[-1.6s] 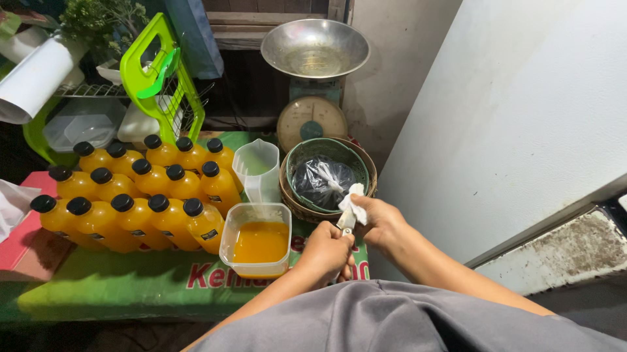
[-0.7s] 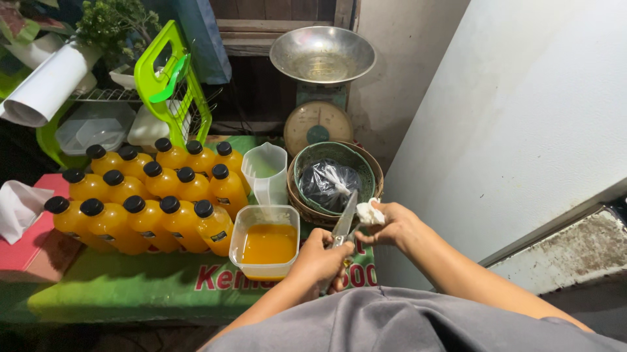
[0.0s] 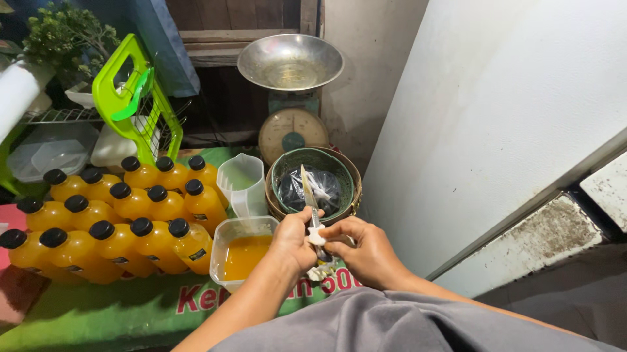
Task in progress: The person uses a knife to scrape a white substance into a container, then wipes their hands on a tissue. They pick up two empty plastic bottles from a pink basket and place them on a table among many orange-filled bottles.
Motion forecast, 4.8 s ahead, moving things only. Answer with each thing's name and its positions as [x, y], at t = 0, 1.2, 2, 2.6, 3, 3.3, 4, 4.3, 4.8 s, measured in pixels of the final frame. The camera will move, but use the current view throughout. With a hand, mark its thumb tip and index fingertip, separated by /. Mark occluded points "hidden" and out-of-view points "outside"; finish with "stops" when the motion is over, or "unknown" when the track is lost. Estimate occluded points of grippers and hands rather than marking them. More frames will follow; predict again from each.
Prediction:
small steel knife: [312, 210] [324, 240] [311, 250] [309, 249] [318, 251] [308, 253] [312, 255] [316, 249] [315, 250]
crumpled white tissue: [316, 236] [322, 209] [314, 229] [314, 231] [331, 206] [316, 227] [324, 214] [319, 216] [315, 225]
left hand: [308, 208]/[321, 212] [319, 228]/[331, 225] [308, 228]/[321, 247] [307, 232]/[318, 253] [311, 238]/[323, 252] [305, 234]/[318, 251] [306, 239]/[321, 247] [321, 252]/[319, 249] [318, 257]/[313, 252]
right hand: [328, 245]/[323, 234] [331, 212]/[328, 204] [329, 231]/[323, 226] [325, 239]/[322, 231] [340, 206]/[337, 201] [327, 230]/[323, 224] [335, 217]/[331, 210] [335, 220]/[330, 213] [330, 228]/[321, 221]

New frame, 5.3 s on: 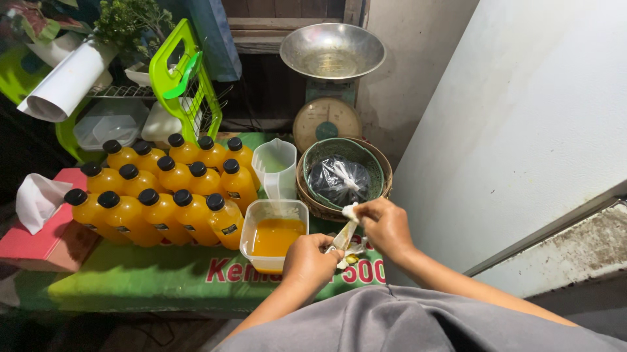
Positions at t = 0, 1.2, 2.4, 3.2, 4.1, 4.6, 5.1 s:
small steel knife: [342, 241] [337, 222] [335, 243] [321, 255] [322, 251] [308, 240] [309, 236]
crumpled white tissue: [351, 211] [334, 228] [342, 218] [336, 223] [341, 209] [350, 243] [349, 259]
left hand: [341, 253]/[338, 247] [335, 240]/[338, 241] [337, 254]/[329, 250] [321, 239]/[327, 240] [321, 241]/[325, 246] [312, 232]/[316, 235] [312, 239]/[312, 235]
right hand: [361, 216]/[357, 207] [346, 232]/[341, 224] [350, 220]/[347, 213] [348, 228]/[342, 221] [349, 215]/[345, 210] [348, 231]/[344, 237] [356, 229]/[353, 230]

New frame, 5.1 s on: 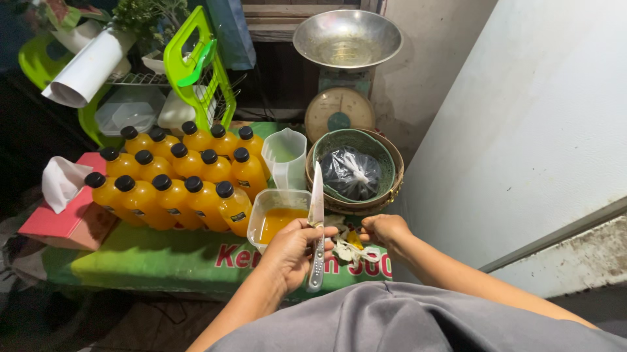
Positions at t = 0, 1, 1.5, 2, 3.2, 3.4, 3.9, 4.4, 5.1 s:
small steel knife: [316, 227] [366, 207] [371, 204] [374, 161] [362, 72] [361, 69] [341, 59] stops
left hand: [320, 230]/[321, 225] [342, 236]/[344, 233] [340, 223]/[322, 205] [312, 205]/[296, 181] [288, 184]/[269, 152] [285, 187]/[267, 156] [268, 175]/[248, 144] [266, 201]/[241, 172] [266, 251]/[243, 211]
right hand: [366, 221]/[363, 223] [374, 233]/[368, 226] [384, 220]/[368, 220] [380, 172]/[376, 161] [378, 83]/[374, 75] [375, 80]/[372, 72] [308, 124]/[321, 83] [275, 208]/[282, 164] [274, 249]/[292, 200]

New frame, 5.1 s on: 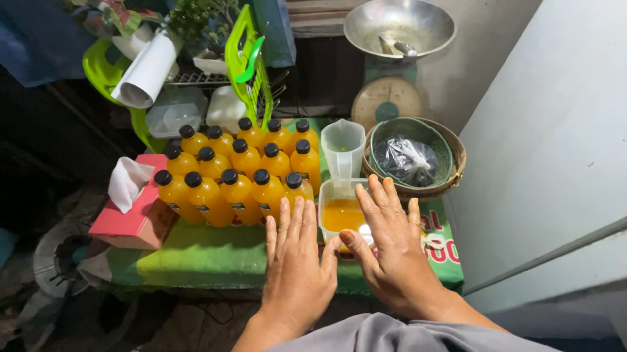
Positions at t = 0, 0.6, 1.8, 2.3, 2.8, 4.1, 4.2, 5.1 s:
left hand: [335, 240]/[307, 202] [259, 207]/[230, 170] [217, 141]/[187, 110] [238, 94]/[240, 79] [264, 97]/[255, 80] [262, 101]/[259, 87] [263, 101]/[258, 80] [222, 161]/[214, 130]
right hand: [346, 237]/[360, 188] [268, 205]/[278, 159] [221, 132]/[225, 94] [242, 89]/[244, 67] [263, 98]/[269, 80] [264, 101]/[271, 82] [263, 101]/[267, 82] [236, 181]/[246, 135]

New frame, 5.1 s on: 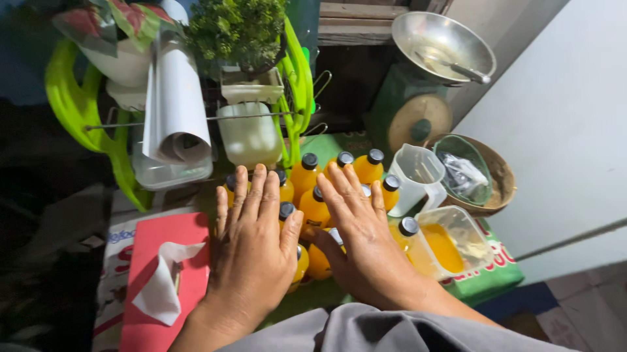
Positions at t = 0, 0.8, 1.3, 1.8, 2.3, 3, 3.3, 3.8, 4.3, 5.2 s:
green plastic basket with black bag: [462, 170] [462, 170] [462, 170] [462, 170] [462, 170] [462, 170] [442, 171] [441, 171] [459, 177] [446, 180]
left hand: [297, 215]/[270, 175] [413, 244]/[386, 199] [424, 271]/[394, 226] [436, 255]/[410, 214] [442, 233]/[414, 194] [461, 244]/[430, 214] [456, 236]/[425, 208] [421, 222]/[407, 188] [402, 196]/[389, 169] [398, 213]/[380, 190]
right hand: [313, 236]/[322, 177] [414, 255]/[430, 199] [432, 287]/[445, 226] [442, 284]/[455, 227] [450, 251]/[456, 197] [407, 209]/[415, 210] [403, 207]/[416, 206] [408, 206]/[417, 210] [432, 201]/[437, 203] [439, 198]/[432, 190]

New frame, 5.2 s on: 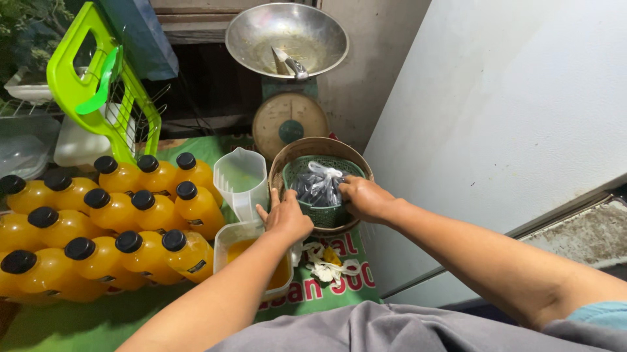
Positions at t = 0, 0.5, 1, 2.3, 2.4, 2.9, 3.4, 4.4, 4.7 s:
left hand: [302, 221]/[291, 196] [311, 215]/[291, 194] [300, 225]/[283, 204] [305, 221]/[288, 205] [306, 220]/[289, 204] [303, 220]/[288, 211] [248, 204]/[239, 187] [271, 164]/[239, 131] [292, 197]/[254, 151]
right hand: [352, 206]/[344, 198] [343, 210]/[345, 197] [349, 184]/[354, 172] [360, 189]/[350, 171] [360, 189]/[349, 172] [330, 211]/[332, 183] [324, 224]/[325, 194] [351, 169]/[361, 135] [352, 175]/[360, 132]

